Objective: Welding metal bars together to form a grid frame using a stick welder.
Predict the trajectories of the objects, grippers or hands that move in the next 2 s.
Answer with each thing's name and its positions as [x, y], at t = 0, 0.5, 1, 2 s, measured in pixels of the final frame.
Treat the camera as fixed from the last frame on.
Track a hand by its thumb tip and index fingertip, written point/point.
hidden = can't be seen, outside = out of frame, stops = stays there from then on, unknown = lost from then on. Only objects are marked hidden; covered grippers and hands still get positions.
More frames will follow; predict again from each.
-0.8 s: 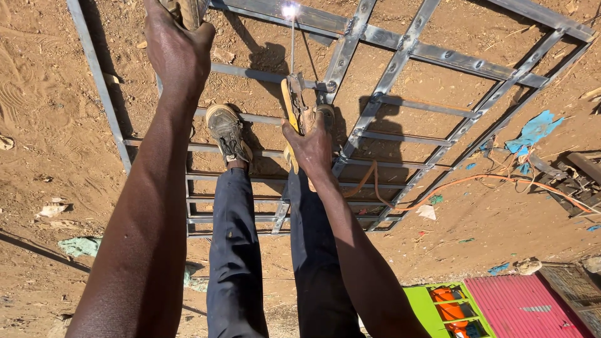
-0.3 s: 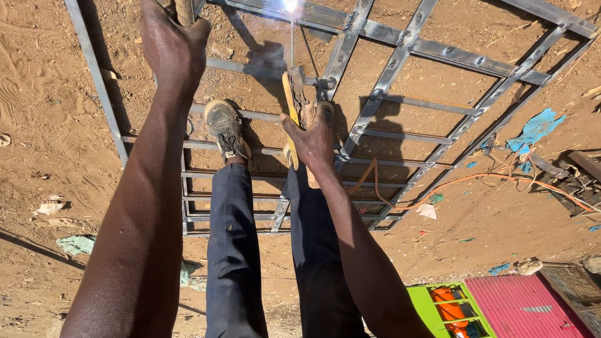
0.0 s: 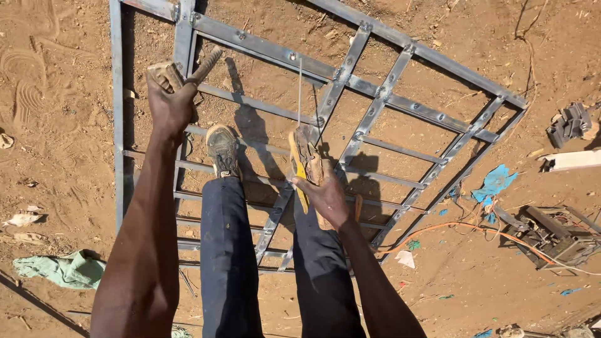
yellow electrode holder with welding rod: [304, 161] [269, 263] [217, 333] [201, 323]
worn metal chipping tool: [185, 77] [198, 314] outside outside
left hand: [194, 88]/[178, 78] [203, 312]/[191, 324] outside outside
right hand: [294, 181]/[321, 163] [272, 291]/[287, 239] outside/[223, 318] outside/[214, 304]

